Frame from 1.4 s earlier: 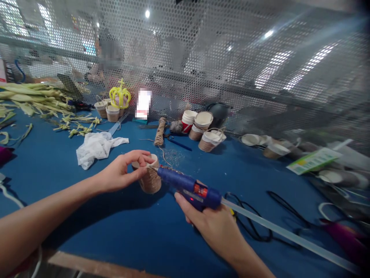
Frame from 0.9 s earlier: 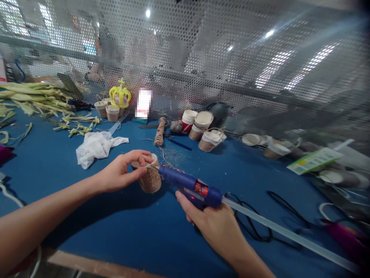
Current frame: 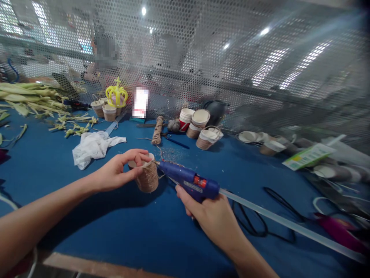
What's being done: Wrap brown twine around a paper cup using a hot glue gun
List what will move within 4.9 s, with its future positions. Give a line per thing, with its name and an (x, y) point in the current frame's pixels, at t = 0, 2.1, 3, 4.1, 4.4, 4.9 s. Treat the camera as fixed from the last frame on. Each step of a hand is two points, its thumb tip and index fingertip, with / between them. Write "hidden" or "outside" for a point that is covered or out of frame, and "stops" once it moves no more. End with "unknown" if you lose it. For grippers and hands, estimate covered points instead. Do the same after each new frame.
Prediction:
twine-wrapped paper cup: (147, 176) (147, 176) (147, 177) (145, 177) (144, 178) (144, 187)
blue hot glue gun: (191, 182) hidden (192, 183) (214, 154) (200, 160) (202, 165)
strand of brown twine: (151, 161) (152, 162) (152, 162) (152, 161) (151, 161) (156, 173)
left hand: (143, 168)/(138, 172) (143, 169)/(136, 173) (142, 169)/(135, 173) (141, 169)/(135, 173) (141, 168)/(135, 173) (143, 175)/(138, 179)

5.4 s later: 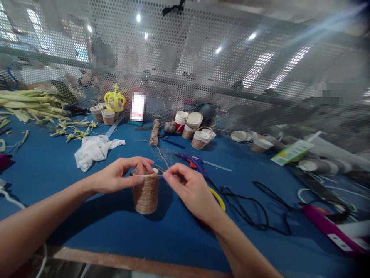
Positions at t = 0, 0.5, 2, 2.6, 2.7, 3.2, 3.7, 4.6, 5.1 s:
twine-wrapped paper cup: (145, 192) (146, 199) (148, 195) (148, 196) (147, 196) (148, 182) (148, 182) (149, 179) (149, 178)
blue hot glue gun: (195, 163) (195, 163) (195, 163) (195, 163) (195, 163) (195, 163) (195, 163) (198, 162) (189, 186)
strand of brown twine: (161, 174) (161, 178) (158, 181) (157, 182) (156, 183) (159, 174) (160, 186) (159, 181) (160, 186)
left hand: (147, 178)/(141, 183) (147, 183)/(140, 187) (153, 188)/(150, 187) (154, 188)/(150, 187) (156, 187)/(151, 187) (148, 169)/(141, 174) (146, 172)/(141, 176) (147, 167)/(140, 170) (148, 168)/(141, 171)
right hand: (165, 173)/(166, 179) (165, 175)/(168, 183) (162, 179)/(167, 188) (161, 182)/(164, 190) (160, 183)/(163, 191) (163, 180)/(164, 179) (186, 159)/(184, 165) (182, 168)/(181, 172) (175, 193)/(176, 194)

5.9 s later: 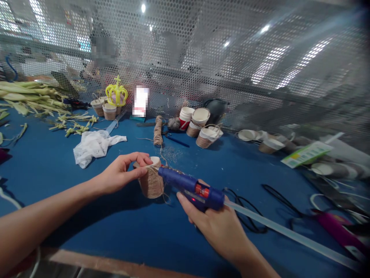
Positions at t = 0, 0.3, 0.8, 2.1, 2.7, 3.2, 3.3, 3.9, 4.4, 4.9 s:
blue hot glue gun: (194, 189) (196, 188) (194, 189) hidden (194, 189) (199, 182) (198, 181) (208, 158) (202, 160) (205, 164)
strand of brown twine: (162, 189) (162, 188) (163, 188) (164, 189) (164, 188) (164, 189) (164, 189) (162, 189) (161, 192) (164, 174)
left hand: (149, 168)/(145, 172) (149, 168)/(144, 172) (149, 168)/(144, 172) (150, 169)/(147, 172) (151, 169)/(144, 174) (149, 169)/(144, 173) (149, 169)/(144, 173) (148, 170)/(143, 173) (147, 172)/(141, 175) (147, 176)/(144, 179)

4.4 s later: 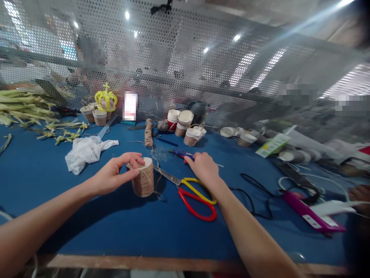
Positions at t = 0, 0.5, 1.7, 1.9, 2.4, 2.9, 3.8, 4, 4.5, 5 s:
twine-wrapped paper cup: (143, 179) (143, 181) (147, 192) (147, 192) (146, 194) (145, 195) (143, 182) (143, 183) (146, 180) (145, 179)
blue hot glue gun: (188, 157) (188, 158) (188, 158) (188, 158) (188, 158) (188, 158) (188, 158) (189, 159) (195, 144) (187, 168)
strand of brown twine: (153, 186) (155, 170) (156, 173) (156, 173) (154, 177) (154, 178) (158, 179) (158, 183) (160, 180) (158, 178)
left hand: (139, 170)/(135, 174) (140, 174)/(137, 177) (142, 177)/(138, 181) (141, 176)/(138, 180) (148, 186)/(145, 183) (148, 186)/(144, 185) (140, 175)/(138, 178) (141, 180)/(137, 183) (140, 174)/(138, 177) (140, 173)/(136, 177)
right hand: (184, 156)/(186, 160) (157, 171)/(156, 178) (159, 171)/(162, 176) (159, 172)/(163, 176) (157, 176)/(159, 182) (157, 178)/(159, 184) (184, 158)/(182, 163) (192, 160)/(195, 166) (190, 156)/(191, 154) (175, 177)/(174, 183)

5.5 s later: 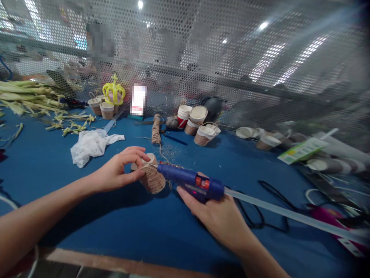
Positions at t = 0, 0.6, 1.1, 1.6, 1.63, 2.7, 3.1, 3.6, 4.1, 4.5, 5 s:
twine-wrapped paper cup: (151, 175) (151, 176) (151, 176) (152, 176) (152, 176) (152, 176) (152, 176) (152, 177) (151, 177) (150, 179) (149, 187)
blue hot glue gun: (194, 181) (190, 186) (195, 179) (196, 175) (196, 175) (196, 178) (195, 183) (196, 179) (200, 168) (204, 154) (203, 165)
strand of brown twine: (156, 163) (154, 160) (154, 161) (154, 161) (154, 161) (154, 161) (155, 161) (155, 161) (155, 162) (154, 161) (157, 171)
left hand: (145, 170)/(140, 173) (144, 171)/(138, 174) (143, 173)/(138, 175) (143, 175)/(139, 177) (143, 175)/(139, 177) (144, 175)/(138, 177) (144, 175)/(138, 176) (144, 175)/(138, 177) (144, 175)/(138, 178) (143, 174)/(137, 177) (144, 179)/(138, 182)
right hand: (184, 195)/(174, 188) (183, 195)/(175, 189) (186, 190)/(175, 185) (186, 185)/(178, 182) (186, 184)/(178, 182) (187, 189)/(176, 186) (191, 193)/(174, 189) (187, 191)/(177, 186) (186, 174)/(194, 194) (199, 156)/(202, 166) (158, 186)/(162, 179)

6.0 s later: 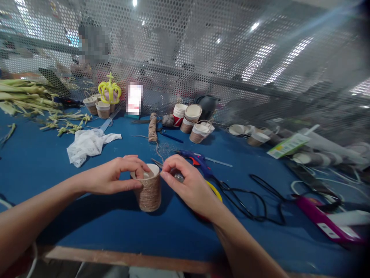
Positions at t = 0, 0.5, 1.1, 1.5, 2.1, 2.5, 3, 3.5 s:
twine-wrapped paper cup: (148, 189) (147, 191) (143, 192) (143, 192) (145, 185) (144, 178) (145, 180) (147, 175)
blue hot glue gun: (197, 160) (197, 160) (197, 160) (197, 160) (197, 160) (197, 160) (197, 159) (205, 158)
strand of brown twine: (159, 174) (157, 175) (153, 177) (153, 177) (157, 175) (159, 170) (159, 173) (159, 164)
left hand: (142, 185)/(137, 188) (139, 179)/(136, 181) (149, 181)/(144, 182) (146, 181)/(140, 183) (144, 176)/(141, 180) (142, 169)/(139, 173) (144, 174)/(140, 178) (144, 168)/(139, 169)
right hand: (164, 171)/(165, 176) (161, 174)/(163, 179) (158, 175)/(160, 181) (158, 176)/(158, 181) (160, 179)/(161, 182) (174, 167)/(173, 169) (195, 162)/(199, 166) (187, 163)/(186, 170)

